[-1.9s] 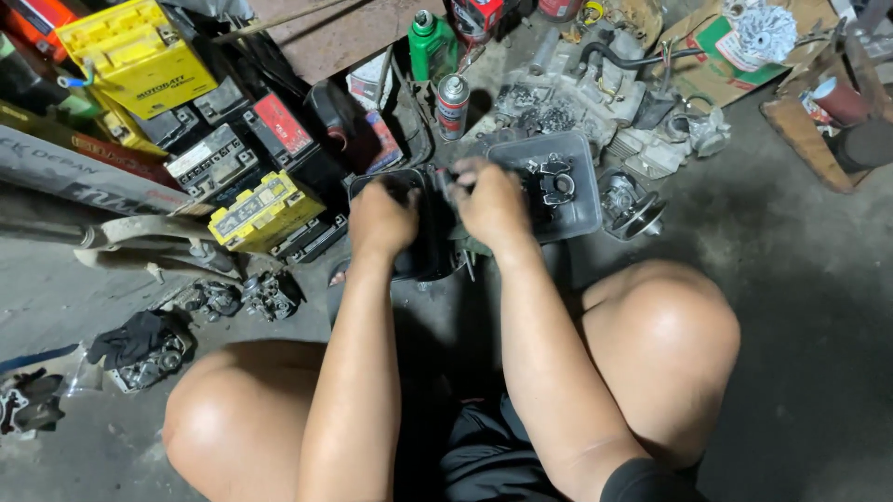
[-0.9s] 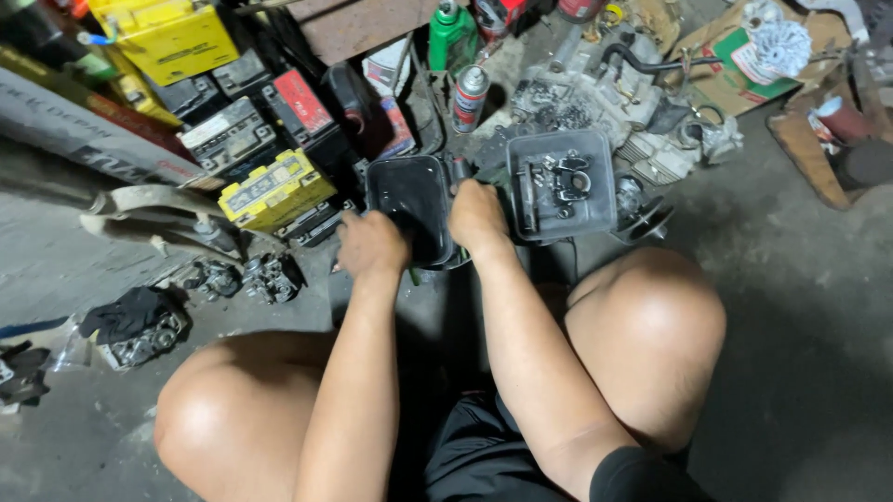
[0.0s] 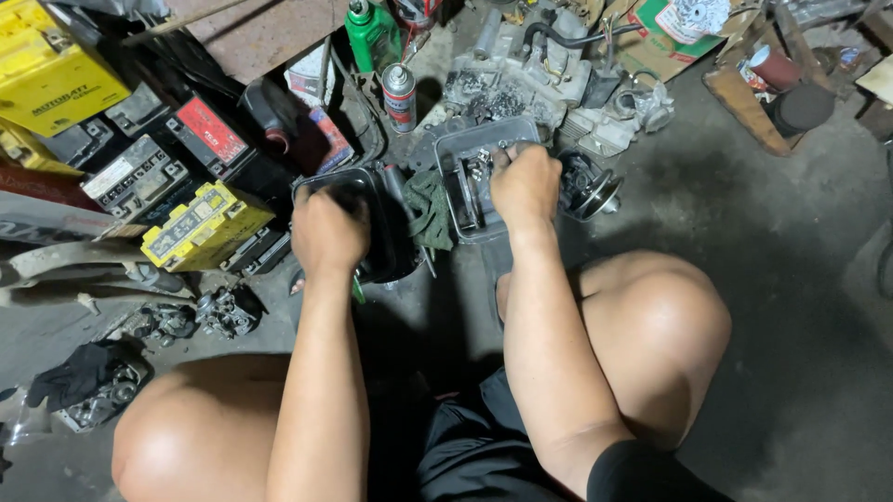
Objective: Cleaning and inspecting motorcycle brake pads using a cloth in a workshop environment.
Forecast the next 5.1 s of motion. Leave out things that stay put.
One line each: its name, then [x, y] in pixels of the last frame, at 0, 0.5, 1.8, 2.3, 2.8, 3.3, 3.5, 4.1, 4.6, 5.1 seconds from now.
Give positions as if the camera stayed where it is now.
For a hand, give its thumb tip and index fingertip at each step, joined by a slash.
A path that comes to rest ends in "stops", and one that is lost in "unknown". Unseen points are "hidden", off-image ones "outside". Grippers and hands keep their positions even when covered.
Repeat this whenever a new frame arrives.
grey brake pad: hidden hidden hidden hidden hidden hidden hidden hidden [345, 59] [322, 31]
left hand: [363, 205]/[342, 200] [411, 225]/[411, 188] [447, 202]/[437, 171] [454, 179]/[426, 163] [420, 120]/[412, 118] [433, 130]/[428, 120] [427, 135]/[426, 127] [419, 124]/[418, 126] [337, 61]/[327, 33] [319, 123]/[332, 91]
right hand: [500, 158]/[503, 159] [483, 152]/[486, 148] [493, 102]/[499, 102] [500, 61]/[516, 66] [500, 83]/[499, 82] [490, 106]/[491, 106] [491, 104]/[491, 107] [488, 108]/[487, 105] [410, 33]/[396, 64] [366, 89]/[353, 41]

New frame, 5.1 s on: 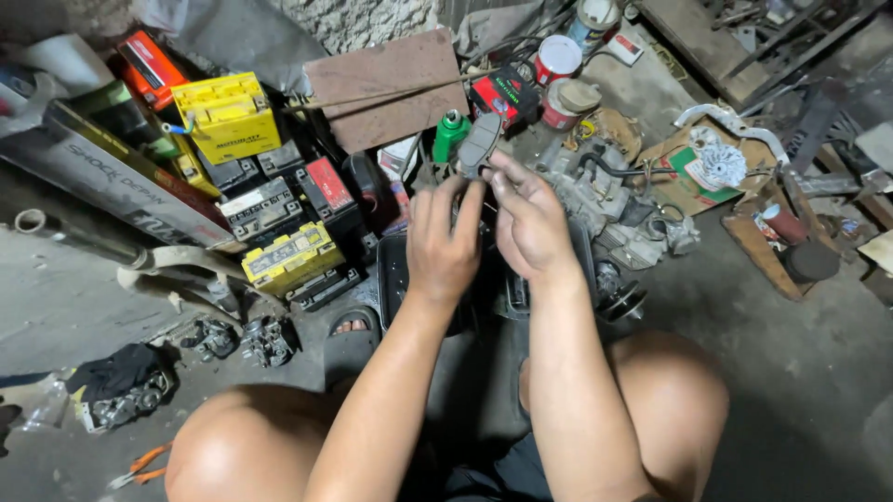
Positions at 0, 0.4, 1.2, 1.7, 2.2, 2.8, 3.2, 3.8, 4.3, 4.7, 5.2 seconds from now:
grey brake pad: [479, 144] [478, 177] [453, 205] [399, 210] [375, 215] [381, 220] [383, 222] [394, 222] [423, 222] [434, 223] [433, 225]
dark wire brush: hidden hidden hidden hidden hidden hidden [459, 240] [484, 207] [520, 259] [490, 263] [492, 267]
left hand: [475, 193]/[484, 177] [477, 231]/[486, 219] [452, 251]/[451, 245] [404, 243]/[411, 239] [383, 247]/[390, 242] [389, 250]/[396, 245] [391, 251]/[397, 248] [399, 251]/[406, 249] [428, 252]/[435, 251] [437, 252]/[444, 251] [434, 255]/[441, 252]
right hand: [488, 182]/[484, 153] [483, 215]/[483, 181] [456, 245]/[463, 208] [471, 225]/[469, 202] [471, 243]/[472, 234] [456, 245]/[464, 243] [457, 235]/[461, 235] [506, 178]/[506, 175] [513, 231]/[518, 217] [495, 305]/[496, 275] [495, 312]/[497, 284]

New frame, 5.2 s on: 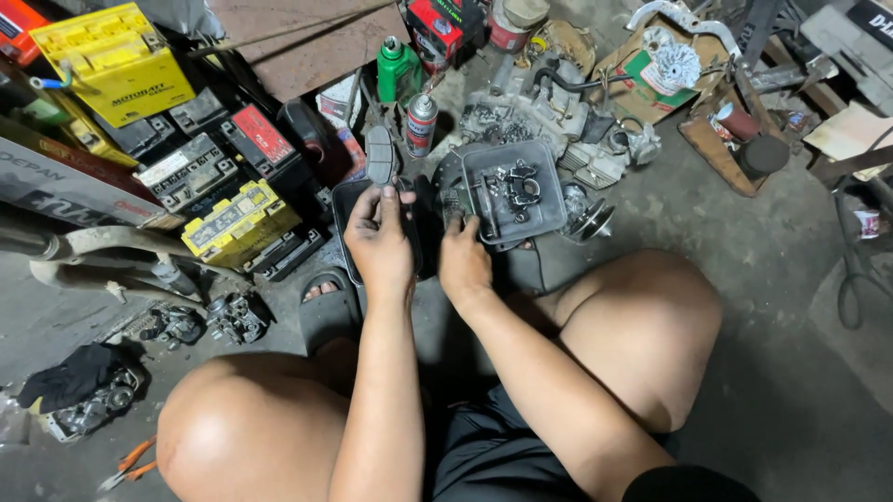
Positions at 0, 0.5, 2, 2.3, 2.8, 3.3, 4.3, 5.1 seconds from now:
grey brake pad: [380, 155] [378, 158] [369, 155] [370, 153] [362, 149] [357, 152] [333, 142] [370, 207]
dark wire brush: [452, 198] [451, 199] [440, 197] [431, 186] [432, 175] [429, 154] [449, 91] [412, 203]
left hand: [386, 189]/[394, 185] [386, 193]/[392, 187] [380, 188]/[384, 180] [380, 188]/[386, 180] [374, 183]/[380, 178] [369, 187]/[375, 178] [341, 188]/[355, 183] [367, 251]/[393, 255]
right hand: [460, 246]/[459, 216] [460, 252]/[457, 226] [443, 230]/[455, 215] [442, 216]/[450, 203] [439, 197]/[446, 192] [422, 153]/[440, 140] [446, 128]/[439, 100] [434, 232]/[435, 176]

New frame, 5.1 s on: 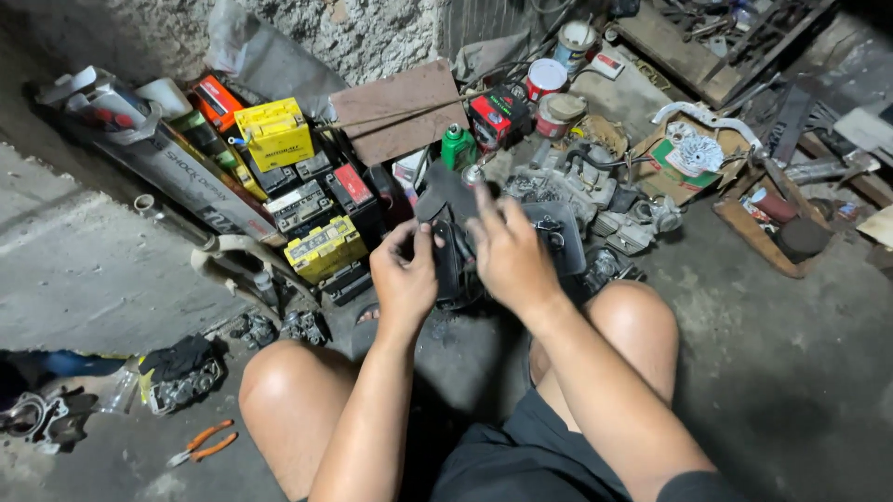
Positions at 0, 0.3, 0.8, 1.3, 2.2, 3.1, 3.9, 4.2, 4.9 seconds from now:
grey brake pad: [430, 199] [453, 206] [469, 190] [444, 186] [431, 184] [434, 196] [428, 193] [432, 194] [422, 197]
dark wire brush: [458, 202] [452, 220] [465, 207] [526, 163] [501, 170] [449, 186] [452, 189] [452, 175] [445, 191]
left hand: [424, 229]/[441, 234] [434, 234]/[451, 236] [449, 224]/[465, 232] [426, 219]/[442, 224] [383, 188]/[407, 198] [406, 182]/[419, 187] [404, 179]/[414, 180] [409, 179]/[417, 179] [393, 182]/[404, 182]
right hand: [470, 224]/[474, 185] [467, 250]/[469, 210] [476, 242]/[483, 202] [527, 196]/[539, 170] [469, 187]/[467, 191] [459, 204]/[447, 174] [460, 204]/[449, 181] [462, 195]/[449, 161] [454, 210]/[441, 180]

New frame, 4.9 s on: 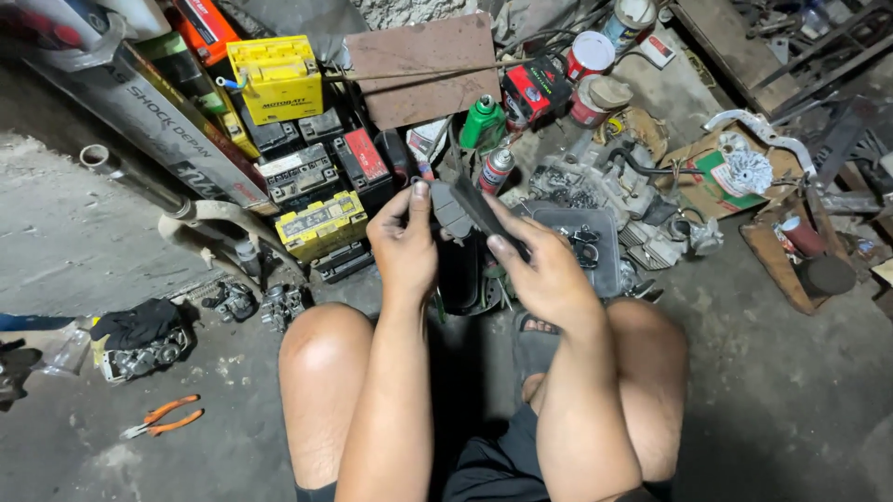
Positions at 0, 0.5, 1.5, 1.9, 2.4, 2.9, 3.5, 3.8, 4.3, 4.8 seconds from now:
grey brake pad: [449, 209] [454, 212] [446, 215] [442, 218] [449, 222] [465, 217] [467, 217] [500, 237] [493, 212] [486, 211]
dark wire brush: [483, 213] [508, 193] [479, 218] [479, 225] [476, 212] [510, 203] [542, 209] [560, 209] [564, 185] [524, 192]
left hand: [417, 187]/[430, 188] [424, 190]/[437, 191] [418, 197]/[435, 209] [416, 197]/[433, 205] [423, 195]/[440, 200] [431, 195]/[445, 217] [416, 199]/[434, 199] [471, 221]/[487, 222] [491, 249]/[494, 218] [485, 246]/[487, 219]
right hand: [491, 240]/[479, 199] [508, 224]/[507, 173] [488, 249]/[483, 217] [495, 257]/[484, 219] [487, 243]/[482, 207] [507, 233]/[512, 199] [505, 227]/[504, 231] [524, 220]/[524, 228] [555, 203]/[563, 170] [527, 223]/[533, 175]

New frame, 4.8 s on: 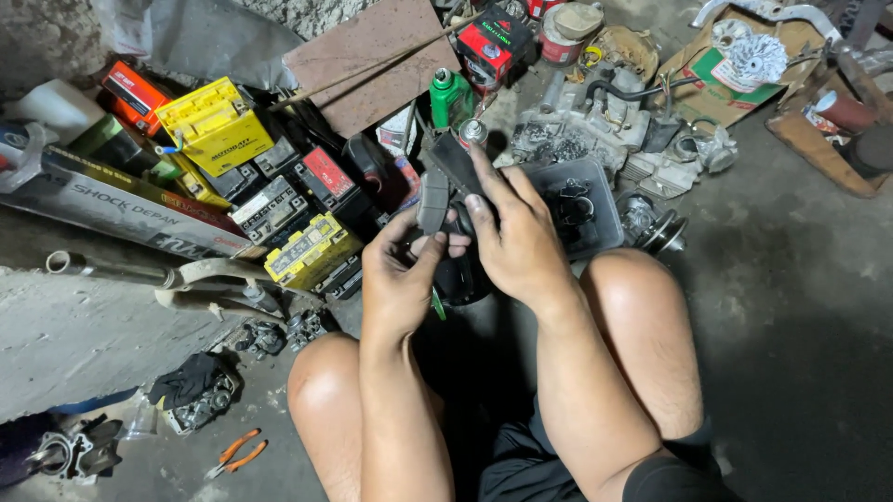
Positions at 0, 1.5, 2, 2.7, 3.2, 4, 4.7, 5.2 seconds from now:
grey brake pad: [433, 199] [388, 191] [401, 193] [436, 196] [439, 201] [419, 206] [404, 209] [408, 212]
dark wire brush: [462, 170] [420, 205] [433, 206] [459, 193] [471, 204] [447, 196] [437, 201] [431, 200]
left hand: [441, 236]/[437, 206] [386, 203]/[388, 193] [389, 206]/[393, 199] [416, 206]/[420, 198] [422, 201]/[425, 193] [398, 208]/[399, 196] [382, 211]/[382, 201] [388, 215]/[390, 205]
right hand: [474, 202]/[466, 149] [426, 223]/[420, 177] [435, 228]/[435, 183] [455, 215]/[461, 168] [468, 226]/[472, 182] [449, 215]/[447, 185] [439, 223]/[435, 196] [436, 222]/[432, 190]

